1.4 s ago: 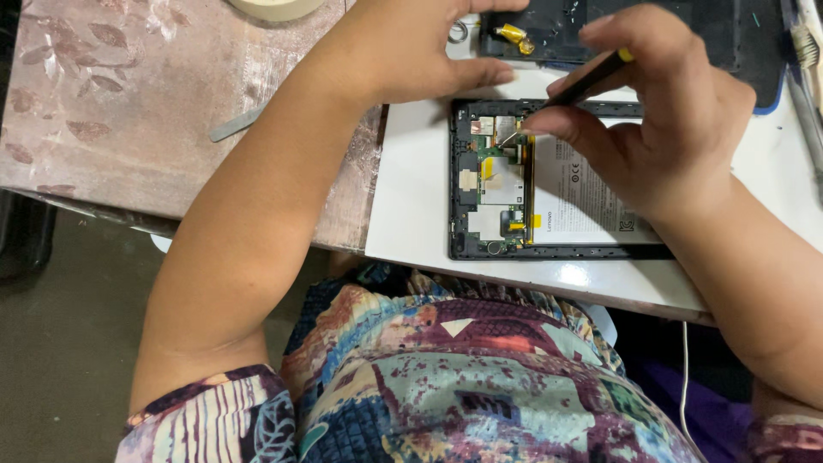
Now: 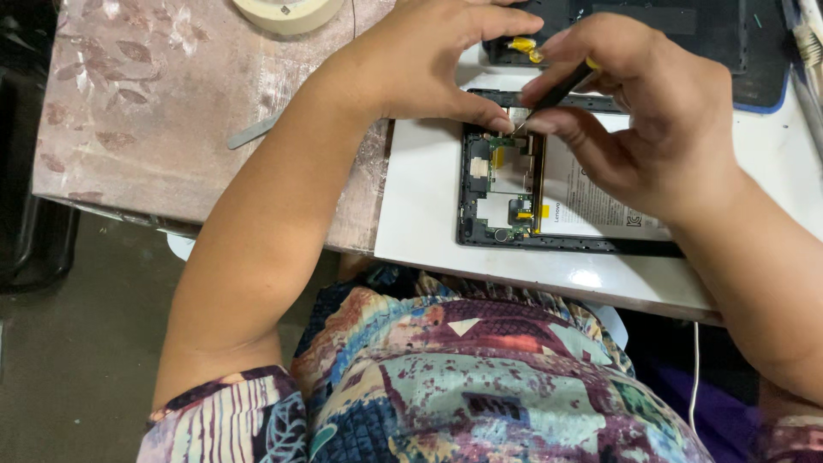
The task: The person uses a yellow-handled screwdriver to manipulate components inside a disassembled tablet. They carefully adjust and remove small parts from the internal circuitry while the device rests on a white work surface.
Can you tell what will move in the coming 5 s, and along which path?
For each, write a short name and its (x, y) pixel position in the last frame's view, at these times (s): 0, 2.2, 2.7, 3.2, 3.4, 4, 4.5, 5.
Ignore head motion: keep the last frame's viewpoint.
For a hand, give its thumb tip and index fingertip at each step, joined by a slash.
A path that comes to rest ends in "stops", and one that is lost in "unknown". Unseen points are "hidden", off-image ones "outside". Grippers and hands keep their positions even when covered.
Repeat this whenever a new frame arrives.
black screwdriver with yellow cap: (558, 93) (557, 96) (552, 96) (565, 104) (549, 123) outside (624, 9) (601, 11)
left hand: (500, 130)/(537, 18) (489, 126)/(525, 24) (492, 125)/(499, 28) unknown
right hand: (538, 105)/(559, 51) (518, 126)/(574, 60) (514, 123)/(565, 68) (533, 113)/(569, 75) (513, 133)/(565, 94) outside (610, 29)/(615, 23) (605, 34)/(604, 20)

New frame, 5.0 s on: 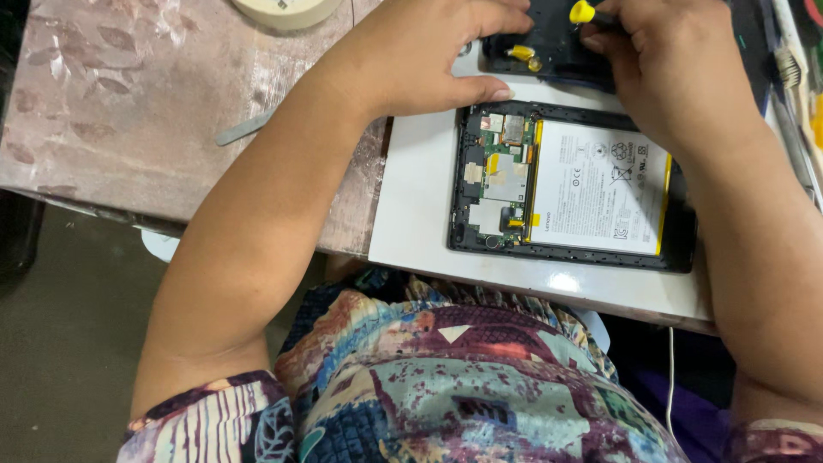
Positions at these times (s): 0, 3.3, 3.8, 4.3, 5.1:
black screwdriver with yellow cap: (604, 19) (535, 193) (527, 198) (568, 116) (616, 69)
right hand: (607, 42)/(607, 28) (543, 214)/(525, 190) (540, 218)/(520, 193) (574, 139)/(576, 121) (630, 79)/(622, 71)

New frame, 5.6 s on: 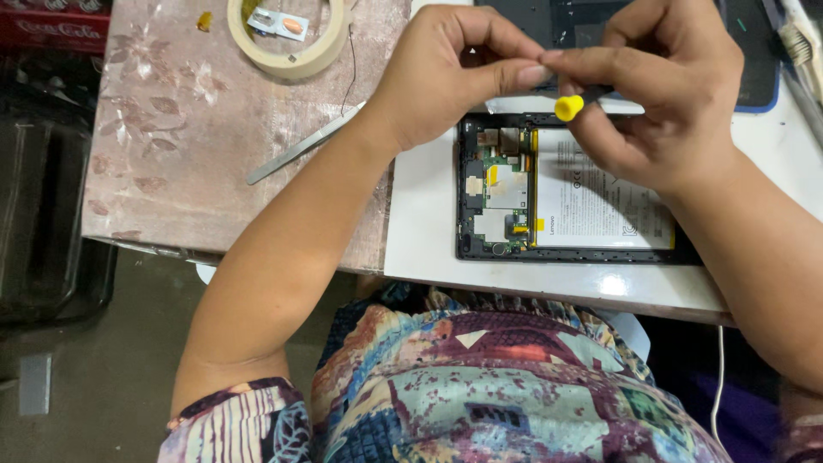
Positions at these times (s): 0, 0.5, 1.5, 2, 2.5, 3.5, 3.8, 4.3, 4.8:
black screwdriver with yellow cap: (594, 95) (617, 94) (581, 111) (571, 125) (569, 125) (542, 206) stops
left hand: (537, 76)/(538, 62) (534, 101)/(538, 87) (537, 114)/(539, 99) (529, 119)/(532, 106) (520, 118)/(529, 106) (513, 145)/(528, 109) stops
right hand: (580, 89)/(568, 61) (594, 101)/(569, 79) (600, 91)/(572, 90) (580, 101)/(554, 105) (576, 105)/(546, 101) (554, 212)/(520, 198) (549, 215)/(516, 199) (550, 215)/(522, 201) (557, 214)/(528, 205)

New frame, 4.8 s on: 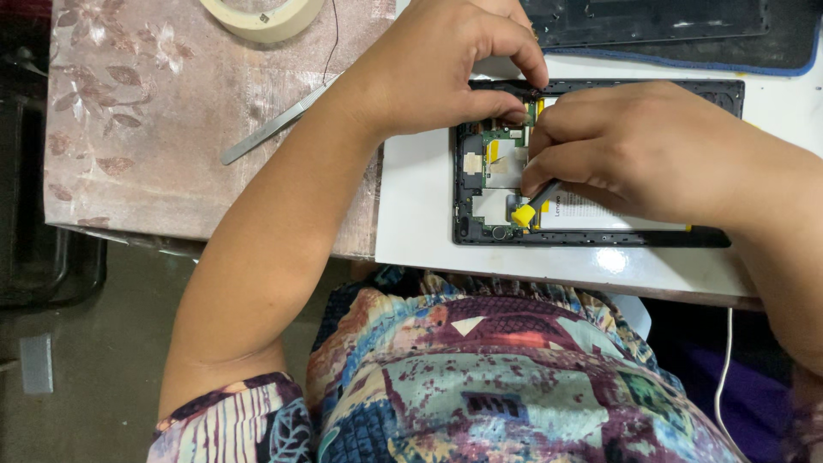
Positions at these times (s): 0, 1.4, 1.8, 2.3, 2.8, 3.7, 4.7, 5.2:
black screwdriver with yellow cap: (548, 193) (563, 160) (552, 176) (638, 65) (632, 118) outside (716, 108) (717, 106)
left hand: (516, 121)/(535, 79) (514, 120)/(532, 79) (515, 117)/(534, 80) (535, 91)/(538, 78) (546, 109)/(549, 82) (545, 101)/(537, 89) (535, 98)/(532, 89) (538, 98)/(528, 85)
right hand: (565, 196)/(533, 186) (561, 189)/(544, 165) (562, 192)/(539, 173) (586, 95)/(592, 60) (572, 88)/(629, 35) (690, 123)/(718, 37) (684, 133)/(700, 101) (664, 131)/(693, 99)

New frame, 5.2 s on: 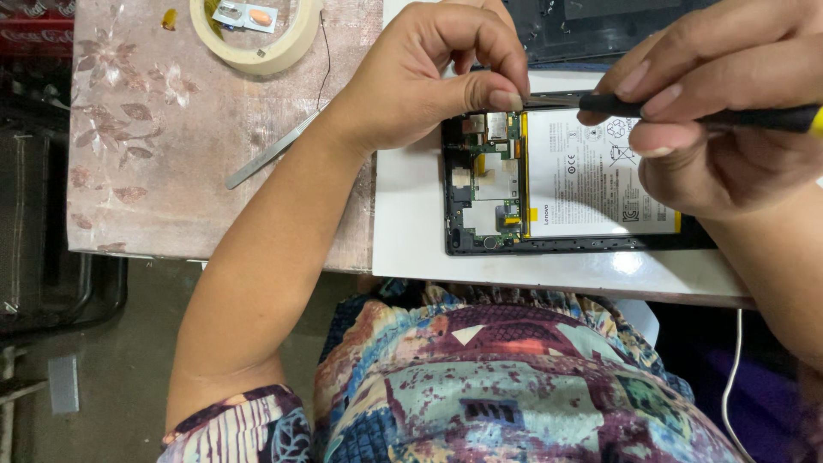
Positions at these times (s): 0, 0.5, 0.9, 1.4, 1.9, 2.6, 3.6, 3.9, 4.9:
black screwdriver with yellow cap: (682, 111) (686, 113) (685, 119) (687, 114) (724, 114) (586, 191) (568, 192) (558, 196) (553, 189)
left hand: (514, 110)/(505, 98) (512, 117)/(509, 106) (514, 118)/(508, 108) (523, 118)/(518, 104) (530, 151)/(542, 119) (484, 226)/(516, 200) (483, 230)/(513, 203) (482, 231)/(511, 202) (481, 235)/(500, 212)
right hand: (630, 137)/(661, 104) (646, 142)/(669, 110) (649, 146)/(666, 113) (611, 136)/(687, 96) (613, 143)/(734, 61) (547, 206)/(600, 161) (544, 212)/(583, 190) (543, 214)/(582, 186) (533, 213)/(535, 174)

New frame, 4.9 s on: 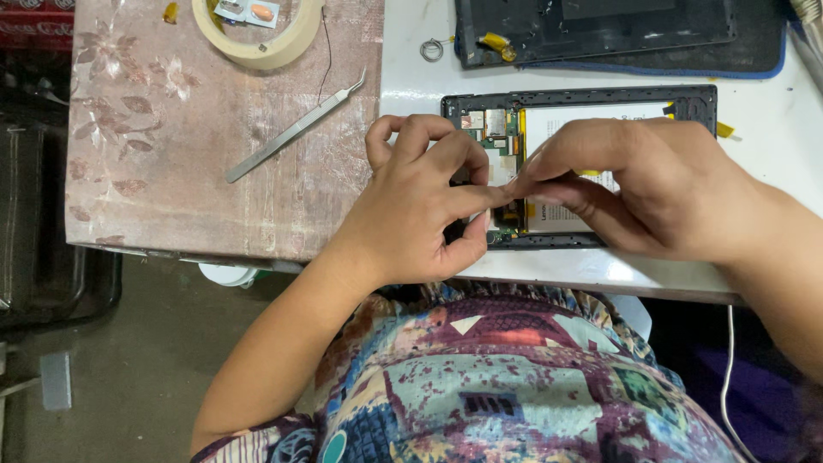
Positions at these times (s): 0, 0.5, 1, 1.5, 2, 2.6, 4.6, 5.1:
black screwdriver with yellow cap: (556, 179) (562, 186) (547, 173) (555, 177) (558, 180) (548, 190) (531, 200) (666, 4)
left hand: (482, 228)/(501, 204) (503, 217)/(519, 157) (533, 201)/(535, 179) (546, 197)/(538, 163) (562, 222)/(541, 87) (554, 220)/(508, 64) (497, 32)/outside (481, 43)/(490, 12)
right hand: (535, 204)/(538, 163) (513, 226)/(568, 153) (562, 165)/(549, 136) (541, 203)/(562, 159) (549, 201)/(575, 165) (543, 204)/(564, 179) (538, 203)/(554, 176) (640, 68)/(677, 5)

